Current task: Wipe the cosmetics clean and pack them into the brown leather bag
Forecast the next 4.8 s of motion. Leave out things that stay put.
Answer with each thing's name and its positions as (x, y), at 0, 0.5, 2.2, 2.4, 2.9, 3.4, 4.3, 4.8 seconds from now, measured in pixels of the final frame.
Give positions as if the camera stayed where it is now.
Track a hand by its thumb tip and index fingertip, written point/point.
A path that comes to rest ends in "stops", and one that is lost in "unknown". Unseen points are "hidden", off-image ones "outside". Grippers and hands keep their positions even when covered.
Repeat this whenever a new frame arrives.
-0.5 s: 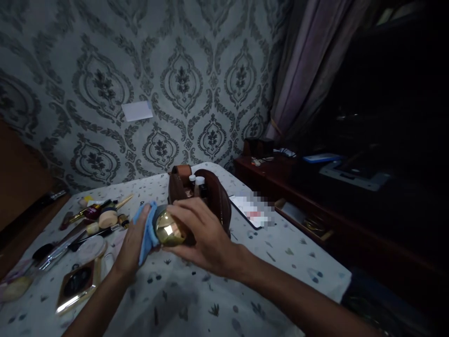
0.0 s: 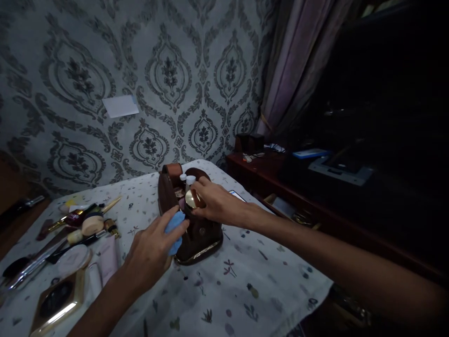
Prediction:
blue cleaning cloth: (175, 230) (171, 234) (171, 235) (171, 236) (170, 241) (152, 274) (104, 261) (127, 264)
cream jar with gold lid: (192, 198) (189, 211) (191, 216) (191, 216) (191, 216) (191, 216) hidden hidden
pink tube with silver cap: (107, 258) (107, 258) (107, 258) (107, 258) (107, 258) (107, 258) (107, 278) (115, 272)
left hand: (160, 243)/(187, 221) (155, 251)/(185, 224) (154, 251)/(184, 221) (155, 250)/(185, 221) (151, 260)/(182, 225) (137, 288)/(161, 261) (104, 255)/(106, 241) (131, 262)/(133, 249)
right hand: (194, 211)/(191, 198) (190, 217)/(183, 211) unknown

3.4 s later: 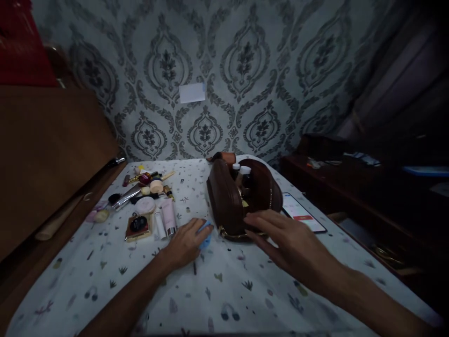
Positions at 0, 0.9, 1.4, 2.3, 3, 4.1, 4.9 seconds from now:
blue cleaning cloth: (205, 235) (169, 213) (187, 220) (178, 211) (176, 215) hidden (181, 221)
pink tube with silver cap: (168, 216) (171, 225) (177, 223) (188, 221) (188, 219) (185, 220) (189, 228)
left hand: (193, 240)/(213, 229) (170, 209)/(171, 199) (191, 220)/(192, 212) (183, 213)/(183, 205) (182, 213)/(179, 215) (178, 208)/(176, 215) (191, 219)/(192, 219)
right hand: (251, 229)/(242, 226) (171, 237)/(169, 226) (186, 231)/(187, 220) (189, 227)/(189, 219) (191, 222)/(194, 214) (191, 223)/(191, 212) (200, 213)/(202, 213)

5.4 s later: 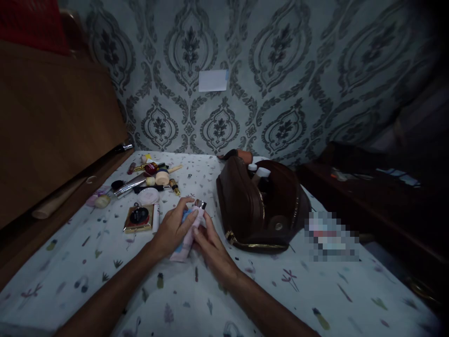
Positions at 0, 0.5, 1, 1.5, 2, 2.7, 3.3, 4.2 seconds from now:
blue cleaning cloth: (184, 219) (184, 233) (169, 230) (166, 227) (165, 226) (166, 225) (168, 226) (169, 227)
pink tube with silver cap: (189, 231) (203, 243) (189, 245) (193, 240) (186, 228) (190, 236) (191, 242) (191, 245)
left hand: (196, 210)/(196, 203) (194, 210)/(200, 206) (183, 201)/(181, 215) (180, 197)/(181, 210) (178, 196)/(175, 209) (179, 196)/(175, 208) (181, 199)/(179, 210) (184, 204)/(179, 213)
right hand: (195, 226)/(195, 209) (189, 238)/(189, 226) (180, 250)/(184, 232) (191, 236)/(185, 236) (183, 244)/(185, 224) (193, 230)/(186, 229) (191, 228)/(188, 231) (184, 239)/(187, 235)

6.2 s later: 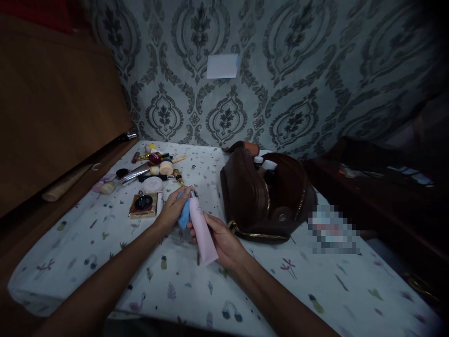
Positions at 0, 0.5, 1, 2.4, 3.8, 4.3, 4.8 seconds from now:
blue cleaning cloth: (184, 214) (188, 219) (198, 208) (215, 232) (172, 195) (194, 214) (213, 209)
pink tube with silver cap: (201, 229) (202, 231) (208, 220) (216, 218) (188, 218) (203, 237) (224, 216)
left hand: (192, 187)/(195, 196) (196, 191)/(197, 193) (205, 205)/(198, 188) (215, 234)/(229, 227) (177, 180)/(174, 180) (199, 195)/(194, 197) unknown
right hand: (199, 209)/(193, 215) (202, 210)/(197, 211) (210, 203)/(205, 203) (213, 200)/(205, 203) (212, 218)/(195, 215) (196, 231)/(194, 228) (219, 231)/(218, 216)

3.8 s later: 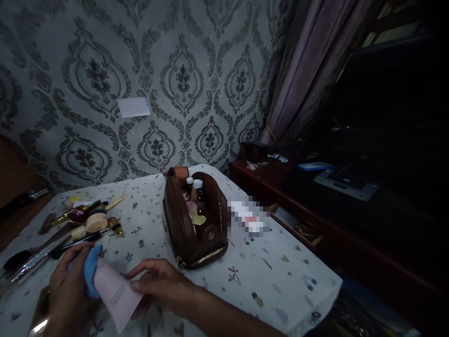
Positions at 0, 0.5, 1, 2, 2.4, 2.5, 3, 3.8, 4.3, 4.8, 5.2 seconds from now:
blue cleaning cloth: (92, 269) (123, 281) (141, 266) (181, 231) (181, 227) (179, 221) (175, 215) (171, 210) hidden hidden hidden
pink tube with silver cap: (114, 293) (137, 306) (141, 277) (215, 205) (217, 213) (222, 214) (234, 190) (206, 197) (199, 195) stops
left hand: (95, 245)/(95, 244) (125, 253)/(125, 254) unknown
right hand: (132, 286)/(126, 281) (117, 313)/(129, 297) (133, 306)/(138, 280) (224, 207)/(232, 186) (236, 215)/(240, 198) (248, 214)/(252, 199) (248, 188)/(259, 172) (209, 196)/(207, 190) (202, 195)/(201, 192) (203, 195)/(196, 184) (210, 213)/(212, 213)

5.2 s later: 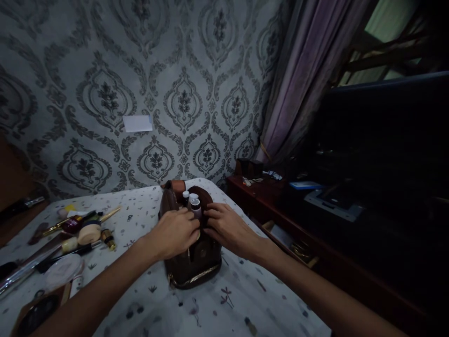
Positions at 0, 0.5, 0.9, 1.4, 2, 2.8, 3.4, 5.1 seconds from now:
blue cleaning cloth: hidden (170, 225) (167, 241) hidden hidden hidden hidden (17, 316)
left hand: (197, 229)/(192, 233) (183, 229)/(185, 231) (174, 237)/(182, 227) (139, 272)/(146, 268) (117, 271)/(128, 266) (49, 258)/(60, 249) (64, 262)/(54, 265) (51, 296)/(48, 288)
right hand: (203, 228)/(205, 228) (219, 254)/(202, 254) (228, 264)/(205, 260) (195, 303)/(182, 311) (128, 305)/(114, 312) stops

